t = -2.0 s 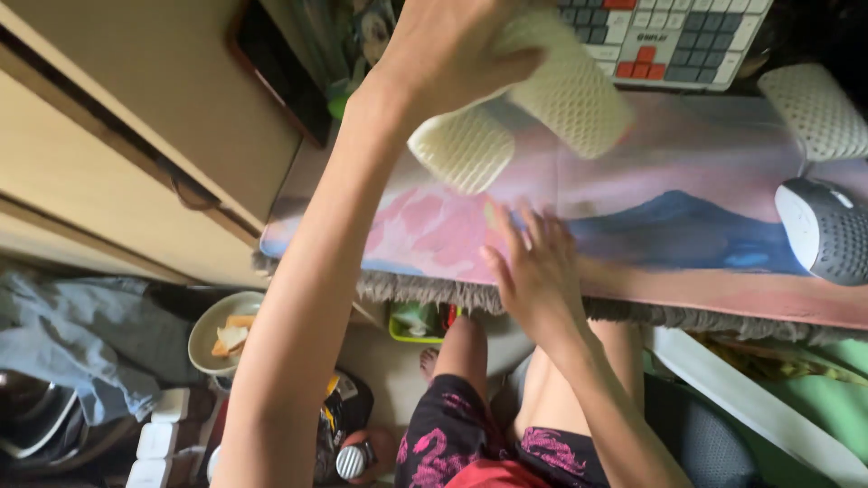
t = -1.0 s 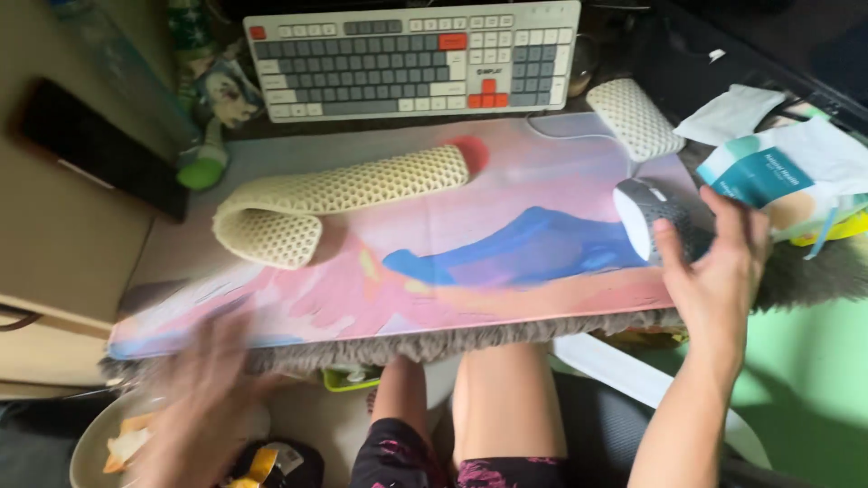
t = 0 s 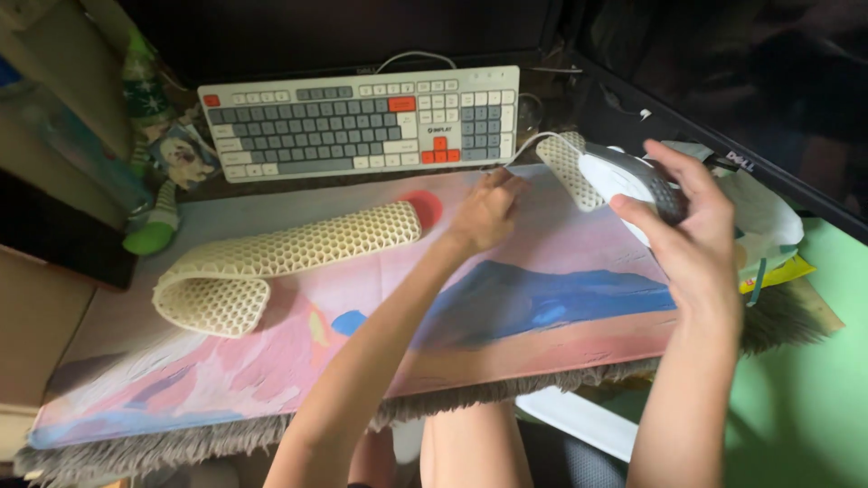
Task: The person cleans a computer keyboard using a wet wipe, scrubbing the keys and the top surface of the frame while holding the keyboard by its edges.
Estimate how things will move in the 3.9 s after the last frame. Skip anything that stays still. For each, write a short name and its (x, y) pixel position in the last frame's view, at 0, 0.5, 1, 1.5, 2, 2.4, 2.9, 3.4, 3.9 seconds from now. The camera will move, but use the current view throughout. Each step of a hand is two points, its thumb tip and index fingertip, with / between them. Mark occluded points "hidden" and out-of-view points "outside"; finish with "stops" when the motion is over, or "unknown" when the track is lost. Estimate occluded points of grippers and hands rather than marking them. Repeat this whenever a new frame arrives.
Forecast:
short white honeycomb wrist rest: (572, 169) (572, 169) (572, 169) (572, 169) (571, 168) (458, 280) (455, 268) stops
grey and white wired mouse: (632, 187) (627, 143) (623, 137) (625, 137) (622, 126) (621, 126) (605, 129) (602, 157) (597, 181)
left hand: (516, 209)/(527, 186) (553, 250)/(573, 244) (590, 259)/(595, 258) (622, 407)/(654, 368) (584, 205)/(591, 185) (448, 319)/(456, 282) (624, 264)/(621, 217) (628, 406)/(660, 383) (545, 343)/(535, 296)
right hand: (611, 205)/(644, 145) (609, 163)/(635, 113) (605, 163)/(630, 114) (609, 165)/(627, 109) (609, 151)/(619, 97) (603, 152)/(610, 96) (598, 160)/(596, 101) (592, 182)/(590, 130) (587, 204)/(588, 150)

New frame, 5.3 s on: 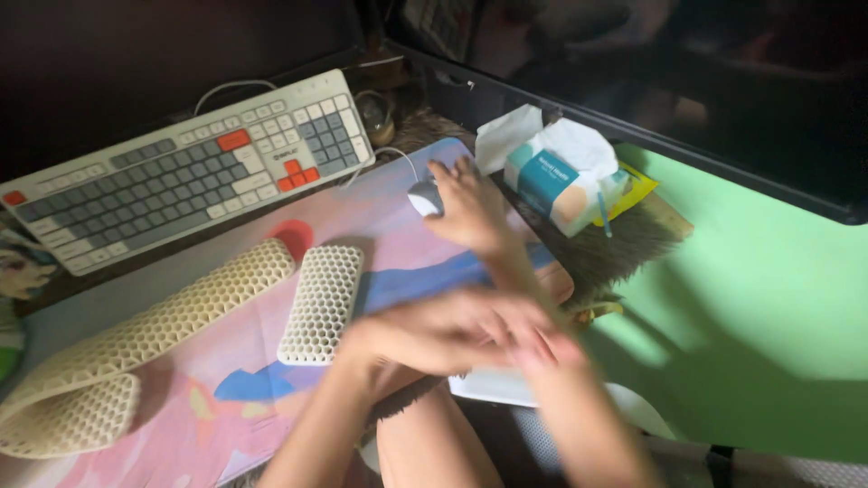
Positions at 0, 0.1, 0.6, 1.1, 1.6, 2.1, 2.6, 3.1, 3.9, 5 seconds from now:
grey and white wired mouse: (434, 198) (447, 211) (489, 257) stops
loose white wipe: (506, 136) (506, 136) (506, 136) (461, 124) (512, 176) (566, 140) (568, 145) (468, 122) (527, 135) (581, 135)
teal and white tissue pack: (566, 180) (566, 180) (566, 180) (566, 180) (566, 180) (554, 180) (566, 174) (476, 160) (535, 173) (589, 176)
flat yellow packet: (627, 191) (627, 191) (627, 191) (627, 191) (627, 191) (624, 188) (622, 187) (579, 165) (588, 180) (646, 183)
left hand: (514, 365)/(547, 345) (472, 277)/(498, 267) (471, 163)/(477, 152) (448, 136)/(448, 120) (483, 156)/(494, 134) (554, 193)/(560, 134) (579, 221)/(551, 139) (477, 198)/(454, 124) (529, 218)/(505, 136) (582, 214)/(558, 129)
right hand: (432, 218)/(437, 162) (439, 236)/(454, 176) (474, 252)/(503, 200) (555, 198)/(569, 183) (541, 184)/(561, 165) (585, 157)/(587, 141) (619, 188)/(642, 175) (613, 183)/(630, 167) (595, 176)/(609, 152) (643, 177)/(675, 161)

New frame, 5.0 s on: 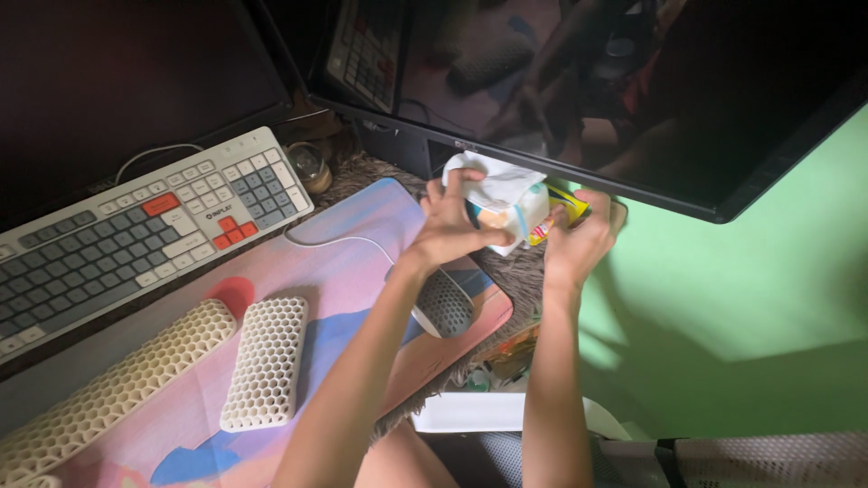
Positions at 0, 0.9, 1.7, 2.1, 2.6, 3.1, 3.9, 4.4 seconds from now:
long cream honeycomb wrist rest: (75, 413) (75, 413) (75, 413) (75, 413) (75, 413) (75, 413) outside outside
short white honeycomb wrist rest: (266, 362) (266, 362) (354, 217) (414, 226) (426, 212) (414, 230) stops
grey and white wired mouse: (439, 301) (439, 301) (376, 320) (402, 314) (398, 305) (418, 301) (443, 303) (443, 303)
flat yellow packet: (559, 214) (529, 246) (529, 246) (529, 246) (529, 246) (529, 246) hidden hidden
left hand: (506, 247)/(477, 173) (351, 298)/(319, 251) (351, 250)/(315, 186) (416, 226)/(415, 193) (423, 217)/(419, 188) (329, 220)/(316, 200) outside outside
right hand: (556, 209)/(578, 195) (471, 251)/(480, 220) (357, 342)/(361, 288) (385, 335)/(388, 284) (380, 327)/(382, 277) (395, 329)/(399, 277) (171, 405)/(165, 361) outside/(185, 471)

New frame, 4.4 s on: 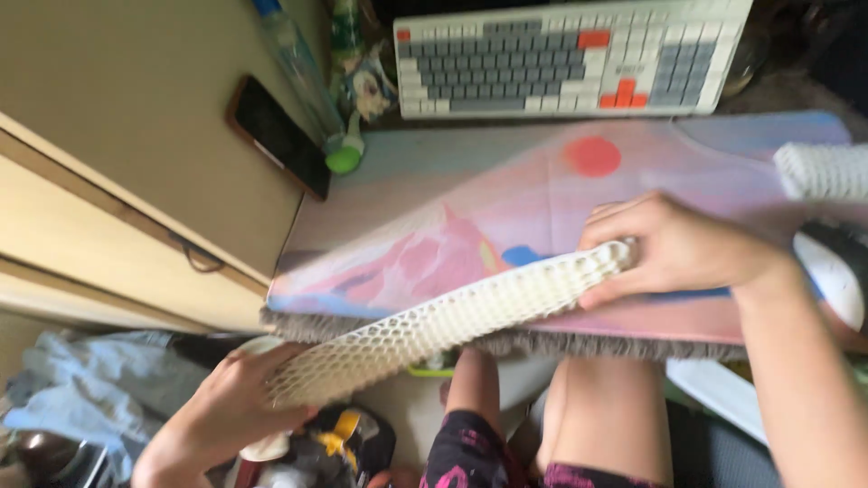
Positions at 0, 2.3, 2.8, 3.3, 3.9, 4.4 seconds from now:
long cream honeycomb wrist rest: (441, 323) hidden hidden (481, 200) (476, 221) (471, 224)
right hand: (589, 307)/(575, 266) (459, 332)/(461, 289) (475, 371)/(476, 366) (477, 411)/(481, 407) (459, 425)/(451, 398) (454, 371)/(452, 394)

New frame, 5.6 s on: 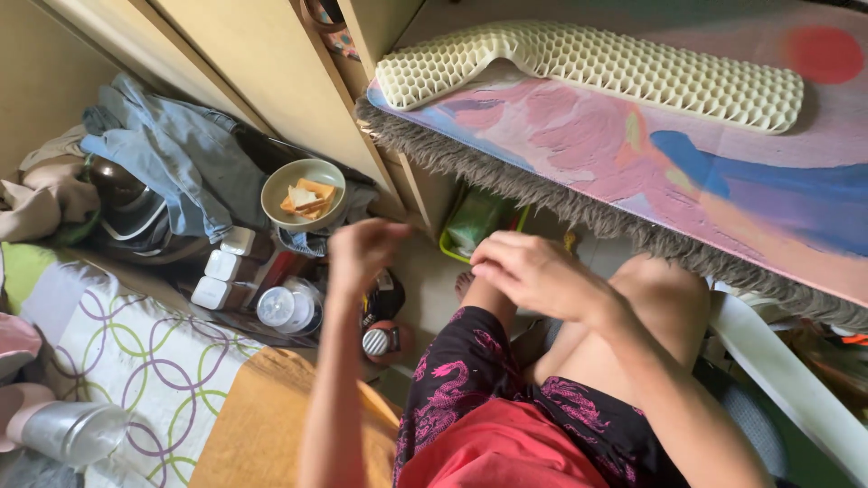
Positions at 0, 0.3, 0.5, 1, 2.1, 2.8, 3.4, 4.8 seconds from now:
long cream honeycomb wrist rest: (583, 57) (583, 57) (583, 57) (595, 55) (544, 148) (729, 182) (742, 183) (687, 185)
left hand: (390, 242)/(396, 228) (252, 246)/(235, 213) (360, 174)/(355, 171) (472, 93)/(430, 40) (297, 125)/(303, 108) (536, 111)/(527, 67) (571, 121)/(569, 73) (453, 126)/(439, 82)
right hand: (482, 269)/(480, 257) (497, 239)/(492, 225) (518, 197)/(511, 182) (693, 126)/(724, 32) (716, 149)/(711, 150) outside (564, 316)/(583, 272) (495, 146)/(506, 92)

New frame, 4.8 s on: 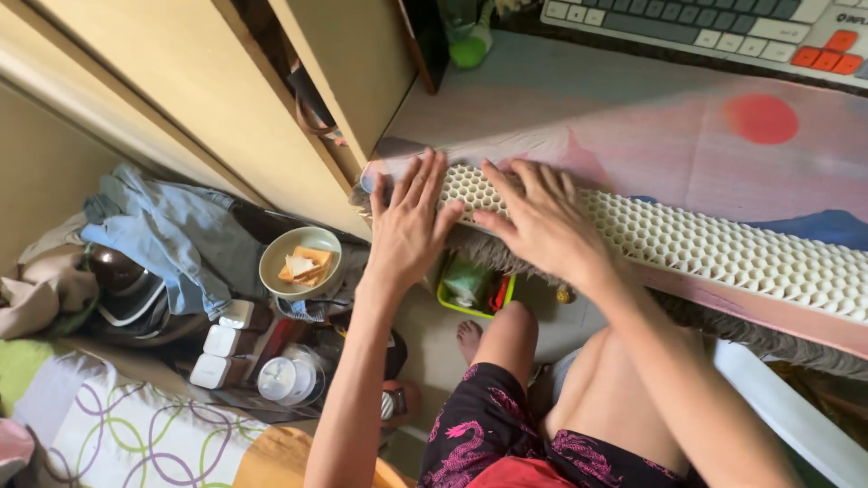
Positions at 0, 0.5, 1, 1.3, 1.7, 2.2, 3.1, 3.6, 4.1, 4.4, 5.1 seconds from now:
long cream honeycomb wrist rest: (665, 241) (637, 221) stops
black phone in orange-brown case: (425, 41) (425, 41) (425, 41) outside outside outside outside (388, 24) (375, 45) (384, 29) (384, 29)
clear spray bottle with blue cap: (461, 16) (461, 16) (461, 16) (461, 16) (461, 16) (461, 16) (461, 16) (461, 16) (461, 16) outside outside
left hand: (440, 201)/(423, 163) (304, 206)/(300, 216) (386, 108)/(375, 95) (429, 18)/outside outside outside outside (378, 58)/(340, 14) (425, 55)/(368, 18) outside outside
right hand: (480, 216)/(487, 167) (393, 177)/(390, 144) (398, 173)/(401, 146) (512, 101)/(508, 93) (443, 115)/(451, 81) (418, 123)/(408, 112) (380, 226)/(364, 207) (419, 260)/(406, 257) (558, 89)/(564, 53) (511, 56)/(519, 17) (497, 46)/(503, 23)

